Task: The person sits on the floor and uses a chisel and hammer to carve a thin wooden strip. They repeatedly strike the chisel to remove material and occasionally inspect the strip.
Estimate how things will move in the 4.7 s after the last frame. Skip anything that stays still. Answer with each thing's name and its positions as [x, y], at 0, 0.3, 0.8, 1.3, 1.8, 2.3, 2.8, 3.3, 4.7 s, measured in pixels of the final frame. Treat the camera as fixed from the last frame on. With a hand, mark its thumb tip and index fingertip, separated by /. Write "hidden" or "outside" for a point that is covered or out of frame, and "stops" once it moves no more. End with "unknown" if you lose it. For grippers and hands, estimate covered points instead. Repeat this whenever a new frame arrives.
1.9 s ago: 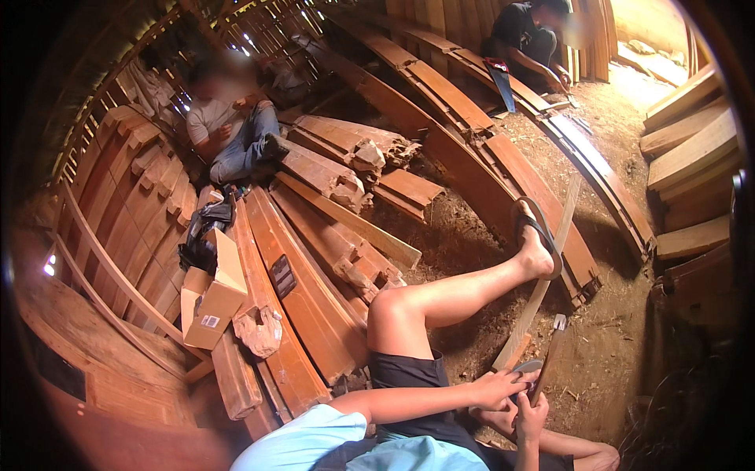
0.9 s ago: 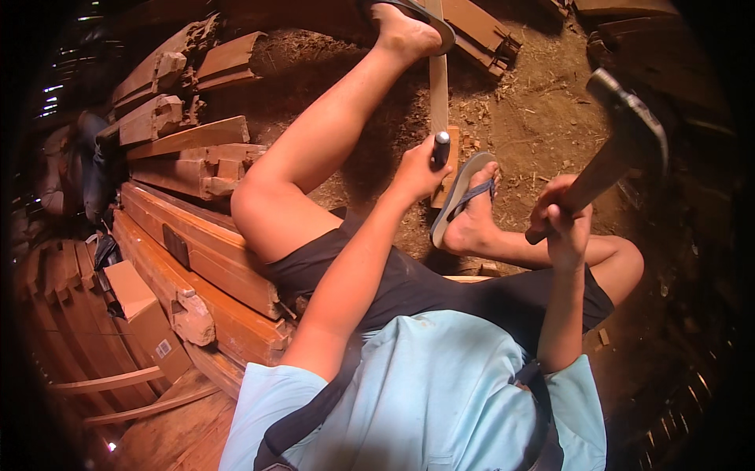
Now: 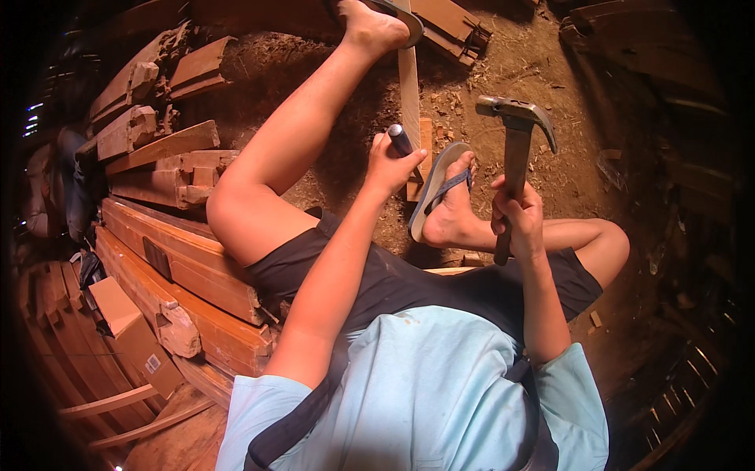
claw hammer with wooden handle: [516, 165] [509, 169] [496, 173] [498, 169] [492, 170] [494, 167] [492, 167] [492, 166] [558, 190]
blue-handled chisel: [402, 144] [402, 140] [412, 146] [413, 142] [412, 140] [413, 144] [414, 143] [413, 143] [415, 166]
left hand: [420, 154]/[404, 145] [415, 154]/[412, 134] [431, 155]/[422, 144] [428, 161]/[423, 149] [423, 158]/[415, 145] [423, 164]/[418, 148] [424, 164]/[419, 147] [422, 164]/[417, 148] [420, 180]/[423, 165]
right hand: [501, 196]/[495, 184] [499, 201]/[493, 185] [492, 205]/[484, 186] [491, 194]/[485, 183] [484, 196]/[480, 185] [485, 195]/[482, 184] [484, 195]/[481, 185] [485, 195]/[482, 184] [505, 230]/[513, 216]

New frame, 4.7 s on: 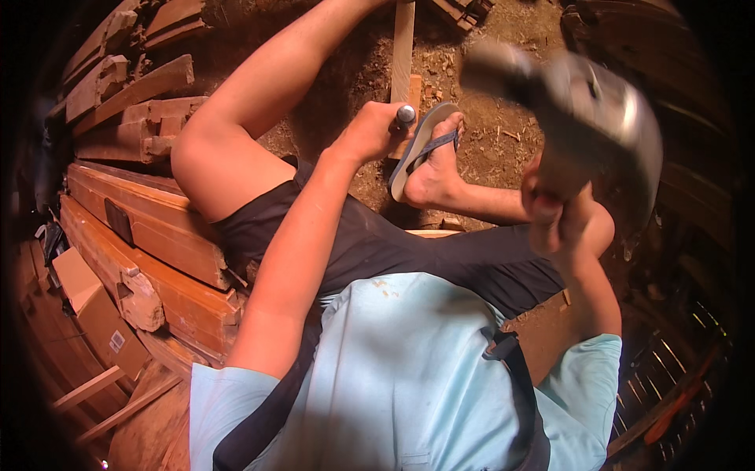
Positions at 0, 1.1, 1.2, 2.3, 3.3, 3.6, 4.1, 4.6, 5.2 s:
claw hammer with wooden handle: [569, 153] [518, 127] [515, 126] [474, 167] [479, 150] [485, 139] stops
blue-handled chisel: [403, 120] [386, 108] [387, 109] [400, 127] [395, 128] [383, 110] [388, 114] [388, 113] [404, 133]
left hand: [408, 135]/[412, 120] [402, 125]/[399, 112] [403, 128]/[400, 113] [411, 140]/[411, 128] [406, 139]/[407, 124] [400, 127]/[397, 112] [404, 132]/[399, 117] [403, 131]/[398, 116] [406, 141]/[411, 128]
right hand: [511, 187]/[519, 174] [516, 169]/[496, 152] [514, 168]/[494, 153] [477, 191]/[484, 183] [482, 184]/[476, 181] [487, 176]/[480, 171] [486, 179]/[479, 175] [485, 179]/[478, 176] [493, 184]/[483, 170]

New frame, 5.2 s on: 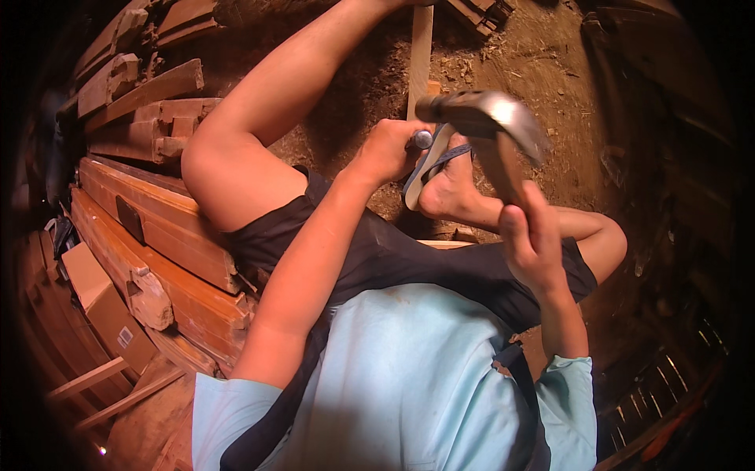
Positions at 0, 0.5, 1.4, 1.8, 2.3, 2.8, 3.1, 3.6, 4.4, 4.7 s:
claw hammer with wooden handle: [501, 165] [553, 231] [488, 208] [521, 164] [523, 141] [524, 154] stops
blue-handled chisel: [420, 141] [423, 140] [411, 129] [385, 95] [386, 94] [383, 91] [392, 94] [366, 133] [352, 119] [339, 78]
thin pale wooden strip: [421, 45] [421, 45] [421, 45] [421, 45] [421, 45] [422, 39] [419, 33] [441, 27] [441, 48] [469, 56]
left hand: [422, 150]/[428, 137] [424, 150]/[430, 139] [408, 145]/[417, 132] [404, 109]/[395, 96] [394, 109]/[385, 104] [396, 100]/[387, 97] [411, 98]/[402, 97] [422, 129]/[410, 107] [384, 113]/[370, 96] [377, 83]/[365, 66]
right hand: [508, 204]/[499, 186] [536, 226]/[528, 213] [477, 224]/[482, 208] [502, 194]/[497, 190] [506, 161]/[519, 149] [417, 71]/[424, 78] [409, 83]/[423, 83] [425, 93]/[436, 88] [414, 118]/[430, 114] [478, 88]/[486, 88]

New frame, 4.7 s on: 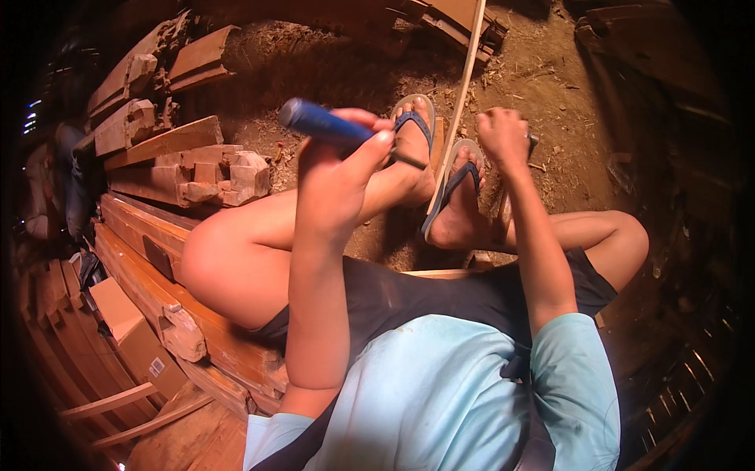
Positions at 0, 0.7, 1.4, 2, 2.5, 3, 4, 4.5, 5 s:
claw hammer with wooden handle: [512, 194] [512, 183] [511, 182] [524, 182] [611, 175] [606, 137] [543, 91] [537, 87] [586, 147]
blue-handled chisel: [352, 133] [470, 117] [459, 125] [463, 131] [471, 132] [467, 125] [464, 120] [455, 112] [421, 63]
left hand: [386, 136]/[374, 118] [483, 141]/[478, 126] [468, 143]/[466, 122] [472, 152]/[467, 128] [481, 154]/[476, 125] [469, 147]/[471, 123] [471, 141]/[469, 122] [467, 131]/[459, 115] [453, 69]/[434, 70]
right hand: [483, 117]/[492, 115] [497, 158]/[518, 160] [500, 160]/[518, 159] [507, 144]/[506, 151] [575, 134]/[563, 126] [577, 92]/[562, 96] [540, 86]/[539, 101] [530, 79]/[528, 90] [572, 129]/[577, 125]

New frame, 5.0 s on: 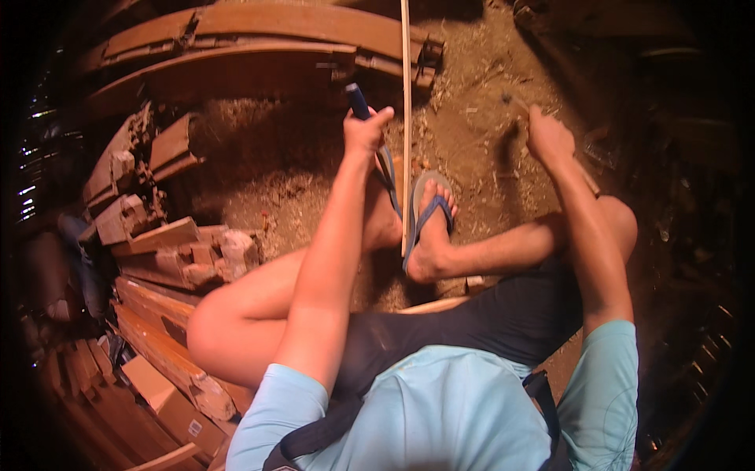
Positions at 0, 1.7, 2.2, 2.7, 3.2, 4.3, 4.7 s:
claw hammer with wooden handle: [549, 141] [550, 164] [550, 164] [550, 164] [550, 164] [550, 164] [544, 160]
blue-handled chisel: [361, 112] outside outside [289, 369] [358, 279] [336, 177] [399, 174]
thin pale wooden strip: [407, 112] [384, 346] [383, 308] [388, 319] [385, 323] [397, 311] [397, 311]
left hand: [393, 108]/[376, 115] outside outside [322, 384]/[326, 351] [391, 288]/[388, 273] [350, 170]/[356, 158] [420, 179]/[415, 165]
right hand: [531, 125]/[536, 119] [395, 208]/[388, 204] [401, 225]/[400, 221] [406, 229]/[409, 224] [403, 225]/[405, 223] [500, 155]/[507, 132] [537, 172]/[552, 156]

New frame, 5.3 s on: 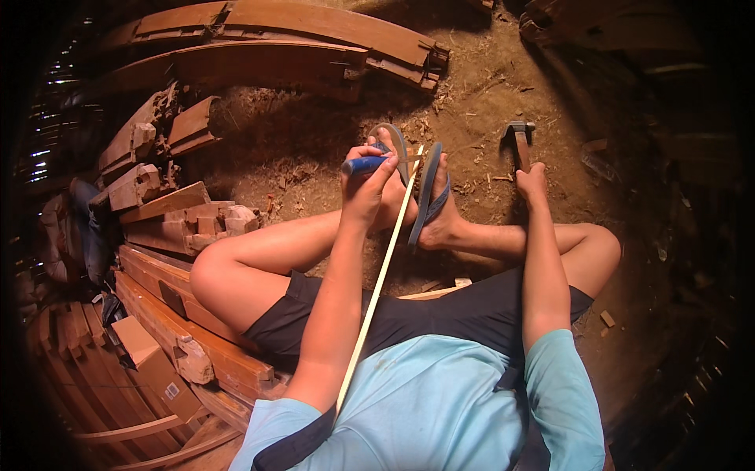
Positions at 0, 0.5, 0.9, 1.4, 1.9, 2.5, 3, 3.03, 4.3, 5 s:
claw hammer with wooden handle: [525, 165] [567, 153] [548, 170] [516, 173] [480, 185] [414, 286] [415, 266] [413, 276] [429, 296] [440, 290]
blue-handled chisel: [375, 164] [389, 169] [383, 163] [381, 166] [399, 179] [399, 189] [395, 195] [393, 196] [402, 209] [403, 206]
left hand: [396, 161]/[380, 150] [403, 172]/[399, 159] [399, 169]/[393, 157] [396, 172]/[391, 160] [413, 180]/[407, 166] [416, 186]/[411, 173] [410, 185]/[406, 179] [410, 187]/[406, 181] [415, 201]/[414, 196] [417, 200]/[416, 197]
right hand: [520, 172]/[534, 165] [572, 128]/[567, 121] [550, 155]/[547, 142] [510, 171]/[504, 158] [477, 213]/[482, 191] [420, 320]/[422, 284] [417, 297]/[436, 275] [417, 303]/[437, 280] [444, 316]/[450, 292] [445, 310]/[456, 291]

